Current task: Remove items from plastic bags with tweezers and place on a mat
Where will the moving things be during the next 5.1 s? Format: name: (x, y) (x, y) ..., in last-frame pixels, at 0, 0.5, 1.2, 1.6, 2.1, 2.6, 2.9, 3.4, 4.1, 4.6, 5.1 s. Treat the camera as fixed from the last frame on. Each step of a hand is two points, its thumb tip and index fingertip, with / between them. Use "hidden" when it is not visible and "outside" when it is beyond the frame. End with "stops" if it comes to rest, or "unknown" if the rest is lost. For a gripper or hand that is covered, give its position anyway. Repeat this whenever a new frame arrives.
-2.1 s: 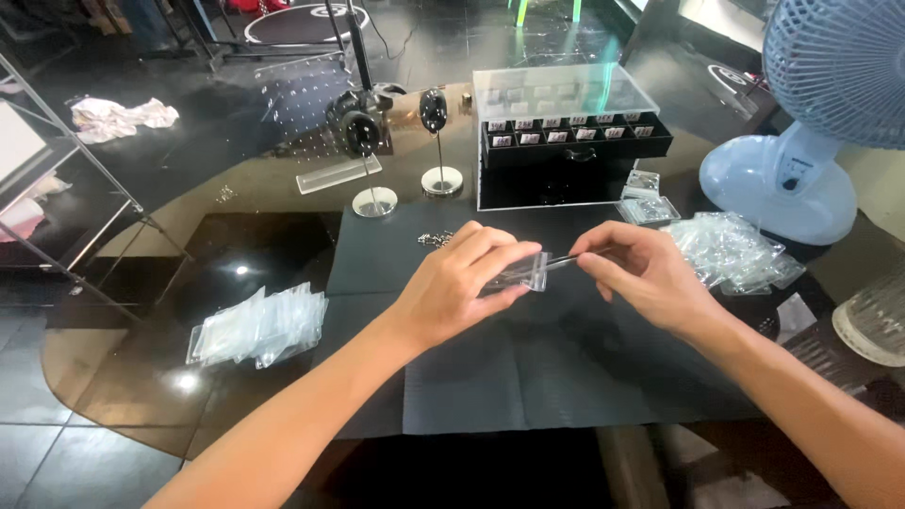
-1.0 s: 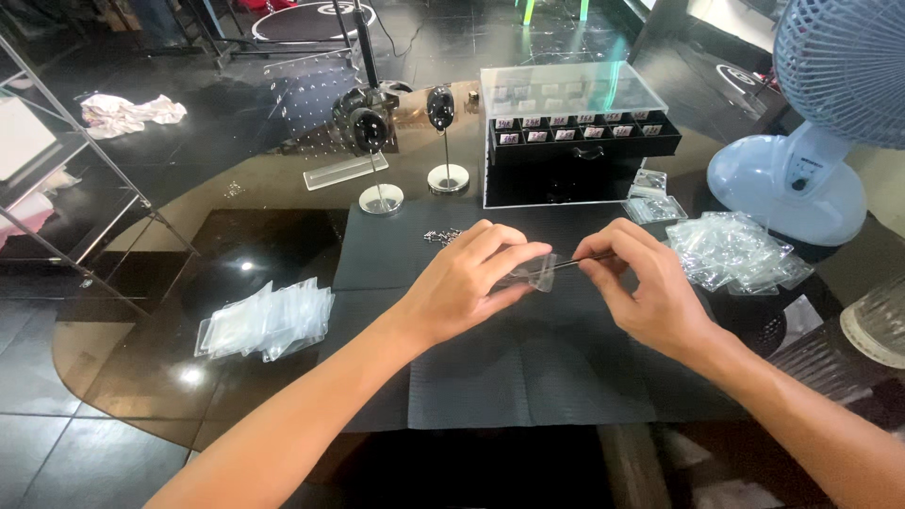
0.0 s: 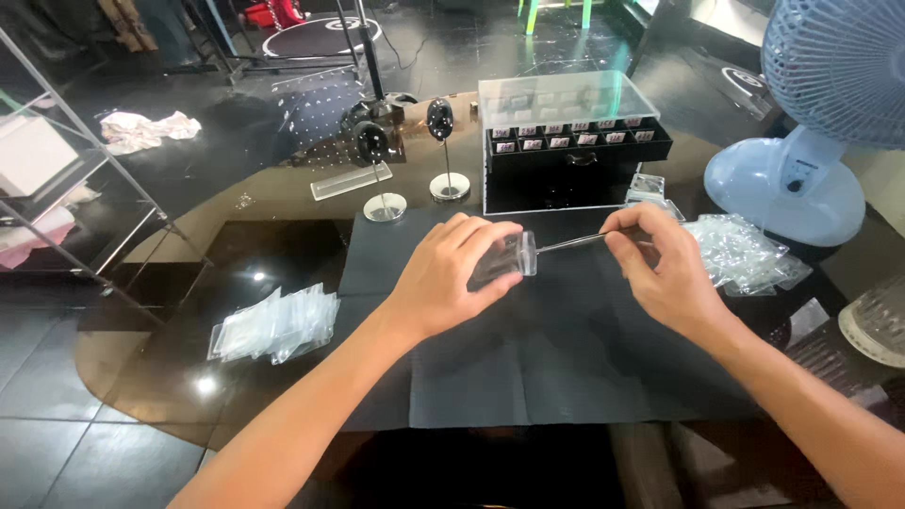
metal tweezers: (583, 240) (574, 247) (495, 246) (460, 235) (615, 302) (710, 334) stops
small clear zip bag: (508, 257) (283, 283) hidden hidden hidden hidden hidden hidden hidden hidden hidden
small clear zip bag: hidden hidden hidden hidden hidden hidden (740, 243) (583, 239) (518, 308) (517, 308) (520, 302)
left hand: (520, 276)/(519, 231) (304, 300)/(304, 264) (406, 281)/(409, 273) (422, 184)/(421, 208) (432, 213)/(419, 237) (449, 222)/(442, 239) (453, 226)/(443, 245) (507, 262)/(507, 233) (529, 288)/(530, 282) (537, 297)/(536, 287) (533, 291)/(529, 280)
right hand: (612, 235)/(607, 230) (611, 238)/(605, 241) (536, 232)/(537, 222) (505, 223)/(502, 220) (679, 294)/(672, 295) (718, 252)/(731, 236) (713, 258)/(738, 233) (603, 243)/(603, 240) (540, 281)/(536, 301) (539, 293)/(530, 300) (539, 291)/(529, 301)

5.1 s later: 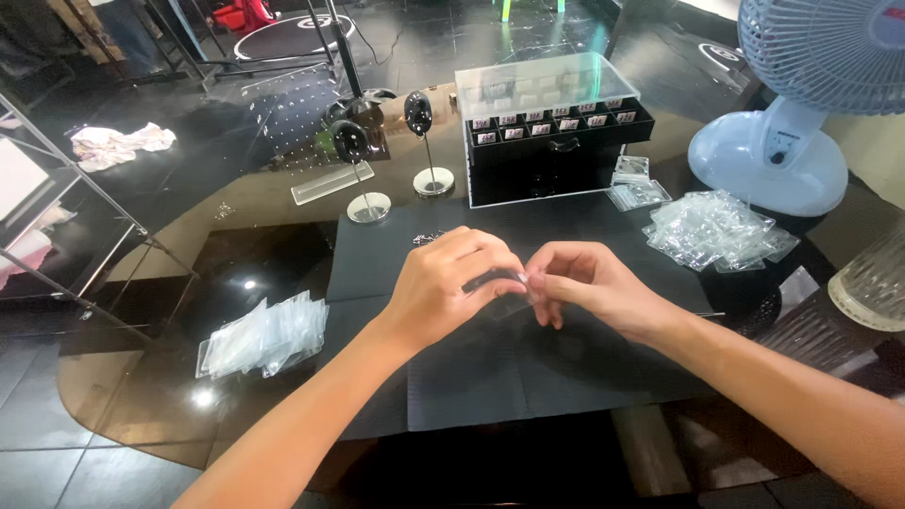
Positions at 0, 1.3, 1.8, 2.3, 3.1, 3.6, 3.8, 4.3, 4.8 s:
metal tweezers: (710, 315) (710, 315) (710, 315) (710, 315) (710, 315) (641, 320) (630, 303) (520, 251) (515, 259)
small clear zip bag: (512, 294) (508, 276) (521, 282) (525, 277) (513, 266) (515, 266) (514, 266) (487, 249) (509, 262)
left hand: (524, 282)/(520, 271) (536, 310)/(529, 244) (531, 304)/(538, 257) (526, 295)/(540, 248) (510, 269)/(515, 249) (508, 267)/(516, 253) (507, 268)/(515, 252) (490, 262)/(489, 233) (503, 271)/(509, 246)
right hand: (531, 282)/(521, 292) (534, 274)/(526, 274) (527, 285)/(525, 287) (532, 279)/(533, 284) (654, 306)/(643, 299) (672, 322)/(668, 320) (667, 304)/(663, 308) (572, 246)/(568, 247) (560, 248)/(548, 233)

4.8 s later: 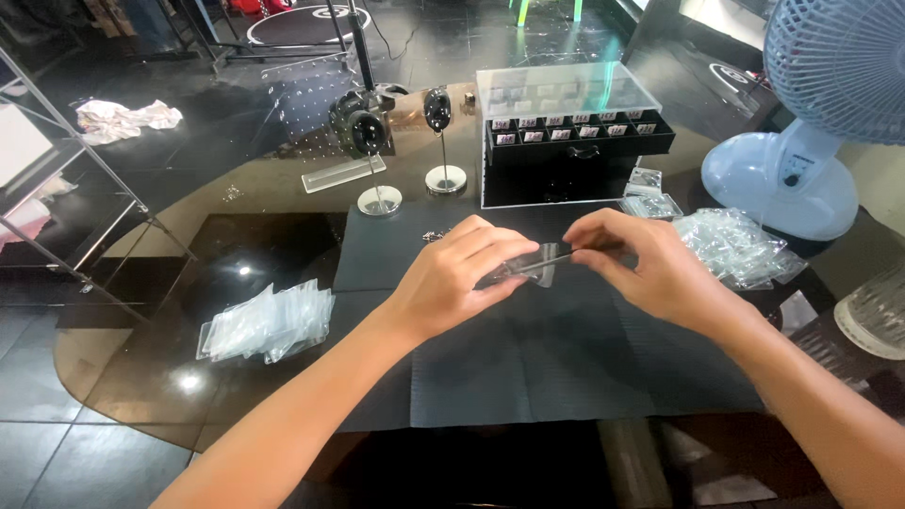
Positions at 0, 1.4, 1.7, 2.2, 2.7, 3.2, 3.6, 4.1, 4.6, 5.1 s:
metal tweezers: (552, 260) (584, 222) (573, 235) (554, 253) (552, 257) (574, 231) (575, 219) (481, 215) (513, 212) (672, 326)
small clear zip bag: (529, 264) (506, 241) (516, 251) (530, 261) (533, 264) (509, 250) (454, 215) (406, 189) (398, 187) (412, 192)
left hand: (521, 273)/(530, 249) (507, 256)/(510, 225) (517, 266)/(519, 233) (523, 268)/(531, 244) (524, 272)/(534, 248) (506, 257)/(512, 229) (458, 225)/(456, 197) (409, 202)/(404, 174) (403, 199)/(394, 172) (415, 202)/(407, 179)
right hand: (579, 254)/(568, 238) (611, 209)/(614, 215) (593, 232)/(588, 228) (577, 247)/(568, 244) (575, 251)/(567, 247) (596, 225)/(592, 223) (607, 211)/(602, 211) (505, 209)/(500, 208) (534, 206)/(532, 198) (702, 338)/(688, 331)

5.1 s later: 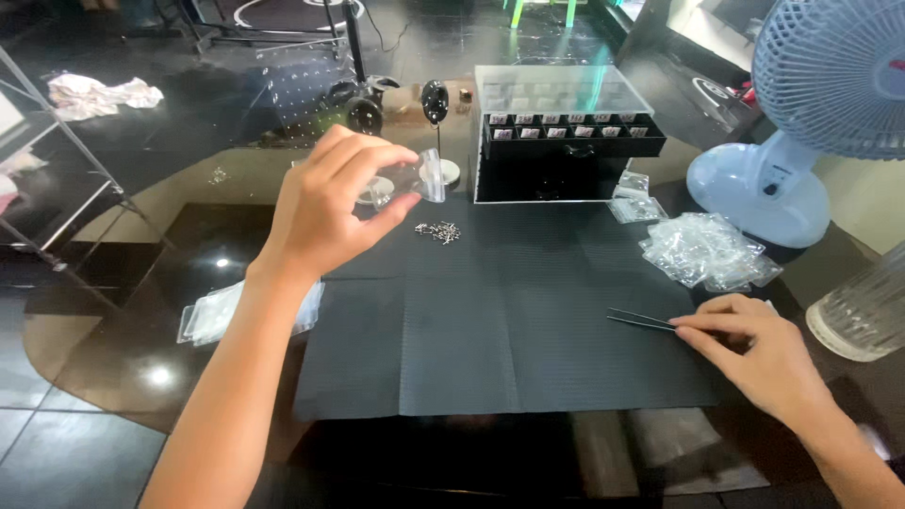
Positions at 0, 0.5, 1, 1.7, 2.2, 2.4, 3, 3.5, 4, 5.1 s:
small clear zip bag: (414, 178) (237, 301) hidden hidden hidden hidden hidden hidden hidden hidden
small clear zip bag: hidden hidden hidden hidden (695, 234) (708, 228) (504, 249) (518, 268) (503, 300) (504, 273)
left hand: (416, 189)/(410, 165) (244, 306)/(249, 278) (253, 297)/(259, 254) (482, 257)/(487, 258) (483, 262)/(487, 268) (487, 260)/(491, 267) (506, 245)/(507, 231) (512, 257)/(520, 241) (513, 271)/(511, 270) (533, 304)/(526, 247)
right hand: (683, 336)/(671, 328) (706, 321)/(696, 310) (729, 302)/(715, 286) (682, 245)/(675, 212) (686, 243)/(687, 224) (687, 228)/(690, 227) (526, 244)/(517, 254) (532, 266)/(525, 278) (518, 284)/(518, 298) (521, 276)/(516, 280)

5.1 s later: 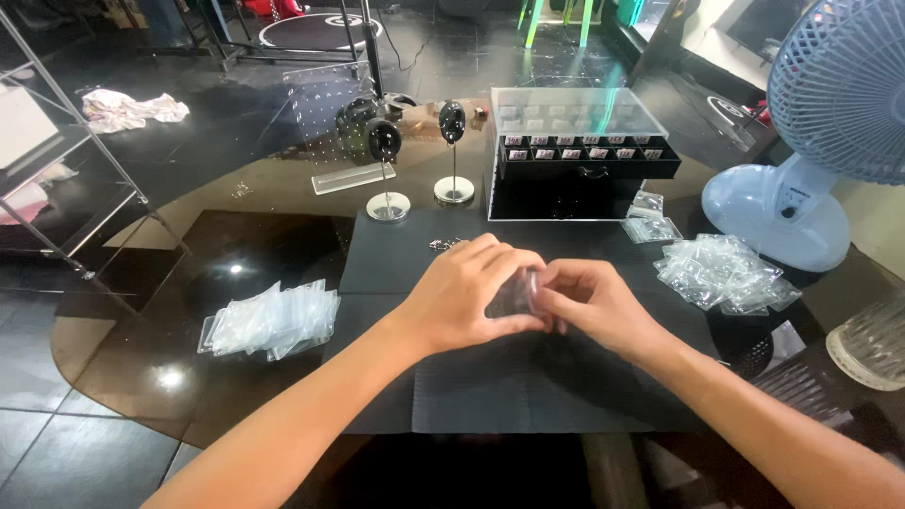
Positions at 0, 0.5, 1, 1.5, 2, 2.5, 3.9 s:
metal tweezers: (689, 346) (689, 346) (689, 346) (689, 346) (663, 345) (648, 295) (550, 269)
small clear zip bag: (515, 293) (515, 288) (517, 280) (517, 274) (513, 275) (515, 277) (522, 278)
left hand: (543, 325)/(537, 268) (529, 307)/(532, 264) (523, 299)/(531, 256) (524, 283)/(528, 255) stops
right hand: (532, 296)/(527, 299) (535, 287)/(532, 292) (541, 280)/(537, 285) (582, 270)/(566, 257) (687, 353)/(680, 349) (689, 309)/(682, 302) (573, 268)/(568, 262)

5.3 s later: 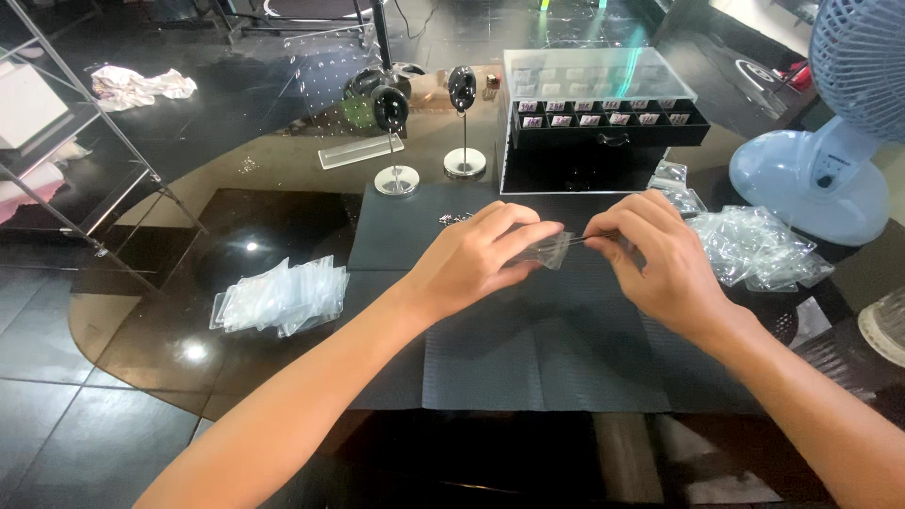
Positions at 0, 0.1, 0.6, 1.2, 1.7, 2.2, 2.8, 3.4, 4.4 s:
metal tweezers: (578, 239) (583, 233) (544, 209) (505, 206) (671, 297) (674, 320) stops
small clear zip bag: (544, 250) (540, 245) (455, 167) (450, 167) (462, 178) (395, 225) hidden hidden hidden
left hand: (535, 261)/(552, 229) (534, 257)/(548, 222) (464, 186)/(463, 146) (456, 182)/(456, 146) (461, 190)/(467, 158) (410, 249)/(408, 198) (257, 321)/(250, 253) (524, 232)/(532, 222) (560, 259)/(559, 244)
right hand: (592, 237)/(590, 230) (599, 230)/(598, 229) (574, 205)/(573, 203) (529, 203)/(526, 202) (705, 301)/(697, 302) (711, 326)/(701, 314) (719, 309)/(712, 291) (724, 243)/(709, 221) (642, 233)/(644, 239)

